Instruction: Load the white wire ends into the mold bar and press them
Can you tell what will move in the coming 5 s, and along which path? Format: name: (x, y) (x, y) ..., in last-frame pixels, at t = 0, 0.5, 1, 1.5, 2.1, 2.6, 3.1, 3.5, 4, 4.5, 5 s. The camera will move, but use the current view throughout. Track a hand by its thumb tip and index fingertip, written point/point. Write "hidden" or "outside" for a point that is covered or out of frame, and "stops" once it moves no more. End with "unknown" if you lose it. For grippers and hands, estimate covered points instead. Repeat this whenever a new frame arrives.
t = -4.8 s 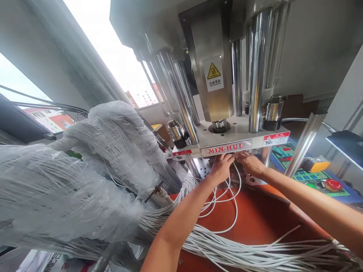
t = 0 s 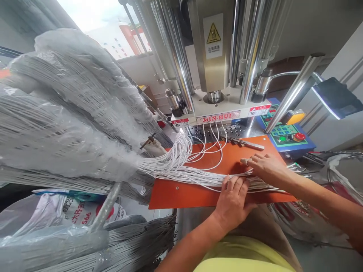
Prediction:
long steel mold bar: (247, 144) (247, 144) (247, 144) (247, 144) (247, 144) (247, 144) (247, 144) (247, 144) (237, 141) (247, 147) (246, 145)
small bunch of white wires: (241, 173) (236, 163) (236, 151) (256, 157) (276, 156) (279, 161) (281, 160) (258, 159) (216, 136) (240, 165) (242, 163)
left hand: (258, 206)/(250, 181) (257, 207)/(251, 185) (255, 206)/(250, 183) (260, 163)/(258, 161) (281, 164)/(275, 167) (295, 170)/(285, 176) (304, 162)/(291, 174) (276, 156)/(266, 166) (227, 135)/(232, 129) (245, 161)/(246, 162) (247, 163)/(250, 164)
right hand: (253, 168)/(242, 162) (255, 157)/(243, 154) (261, 138)/(256, 141) (267, 154)/(267, 131) (295, 157)/(289, 164) (294, 163)/(281, 163) (328, 152)/(301, 138) (270, 153)/(256, 140) (249, 144)/(242, 145) (256, 158)/(249, 152) (257, 158)/(249, 153)

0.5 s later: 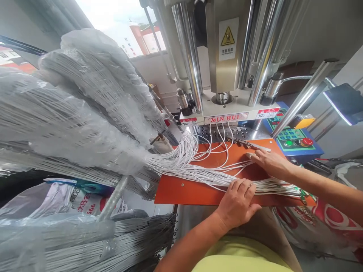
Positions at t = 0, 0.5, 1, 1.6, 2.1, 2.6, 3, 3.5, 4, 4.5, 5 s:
long steel mold bar: (252, 146) (252, 146) (252, 146) (252, 146) (252, 146) (252, 146) (252, 146) (244, 142) (253, 149) stops
small bunch of white wires: (241, 164) (242, 152) (264, 159) (284, 158) (287, 164) (289, 162) (266, 160) (226, 135) (246, 165) stops
left hand: (262, 208)/(257, 186) (261, 206)/(256, 183) (268, 164)/(265, 162) (289, 166)/(282, 169) (303, 173)/(292, 178) (313, 165)/(299, 176) (285, 158)/(273, 168) (236, 135)/(242, 129) (251, 162)/(252, 164) (254, 164)/(257, 165) (252, 164)/(256, 164)
right hand: (261, 159)/(248, 155) (269, 140)/(264, 143) (275, 156)/(276, 133) (304, 161)/(297, 167) (302, 166)/(289, 165) (338, 156)/(310, 142) (278, 155)/(264, 142) (255, 145)/(248, 146) (263, 159)/(255, 154) (263, 160)/(255, 155) (258, 163)/(254, 154)

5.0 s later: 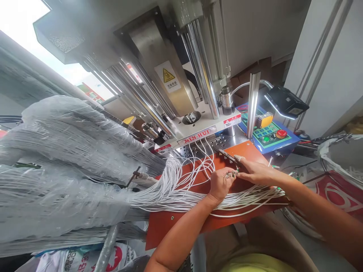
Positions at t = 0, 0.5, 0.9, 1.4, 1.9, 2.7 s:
long steel mold bar: (229, 157) (231, 157) (237, 156) (237, 156) (233, 154) (234, 159)
small bunch of white wires: (230, 176) (223, 174) (221, 173) (223, 171) (225, 175) (224, 177)
left hand: (234, 175)/(237, 174) (234, 173)/(232, 165) (231, 168)/(231, 162) (227, 163)/(226, 165) (233, 167)/(233, 170) (233, 163)/(229, 163)

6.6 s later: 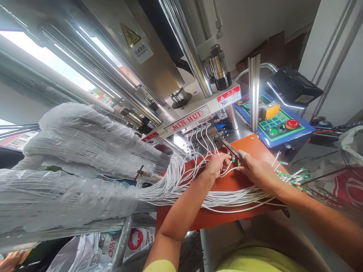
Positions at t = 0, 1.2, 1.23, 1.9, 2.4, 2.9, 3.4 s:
left hand: (229, 157)/(230, 159) (216, 143)/(219, 141) (217, 144)/(219, 141) (220, 151)/(218, 151) (223, 153)/(225, 154) (222, 153)/(225, 152) (223, 156)/(224, 154)
right hand: (239, 167)/(237, 154) (239, 167)/(238, 158) (239, 167)/(237, 157) (239, 168)/(239, 160) (239, 166)/(239, 157) (240, 165)/(238, 157) (243, 170)/(243, 161)

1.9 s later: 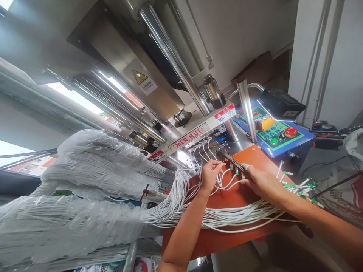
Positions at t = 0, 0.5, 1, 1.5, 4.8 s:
long steel mold bar: (235, 163) (237, 163) (236, 163) (236, 165) (250, 170)
small bunch of white wires: (226, 180) (229, 178) (229, 179) (228, 184) (214, 186)
left hand: (223, 164)/(222, 165) (226, 166)/(229, 166) (226, 166)/(229, 165) (228, 168)/(228, 167) (199, 149)/(206, 149)

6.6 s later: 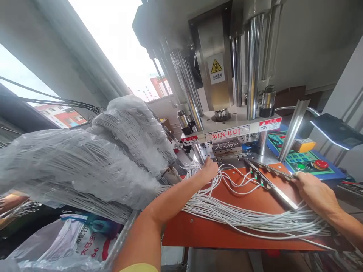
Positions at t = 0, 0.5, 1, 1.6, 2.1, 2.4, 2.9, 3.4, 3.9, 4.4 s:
long steel mold bar: (271, 170) (266, 168) (264, 170) (261, 168) (255, 163) stops
long steel mold bar: (271, 186) (271, 186) (260, 179) (260, 177) (270, 174) (260, 169) (255, 168) stops
small bunch of white wires: (243, 181) (243, 181) (246, 185) (244, 183) (231, 172) (243, 178) (247, 178) (249, 175) stops
left hand: (219, 169)/(218, 172) (212, 165)/(216, 162) (252, 176)/(255, 168) (250, 174)/(252, 169) (264, 181)/(265, 182) (275, 190)/(275, 182) (270, 190)/(271, 189) (268, 187)/(269, 188) stops
right hand: (295, 179)/(297, 185) (286, 180)/(288, 183) (273, 186)/(271, 179) (271, 185)/(272, 184) (275, 177)/(273, 178) (274, 173)/(273, 177) (274, 178)/(272, 179) (272, 181)/(270, 180) (271, 180)/(268, 180) (270, 181)/(266, 178)

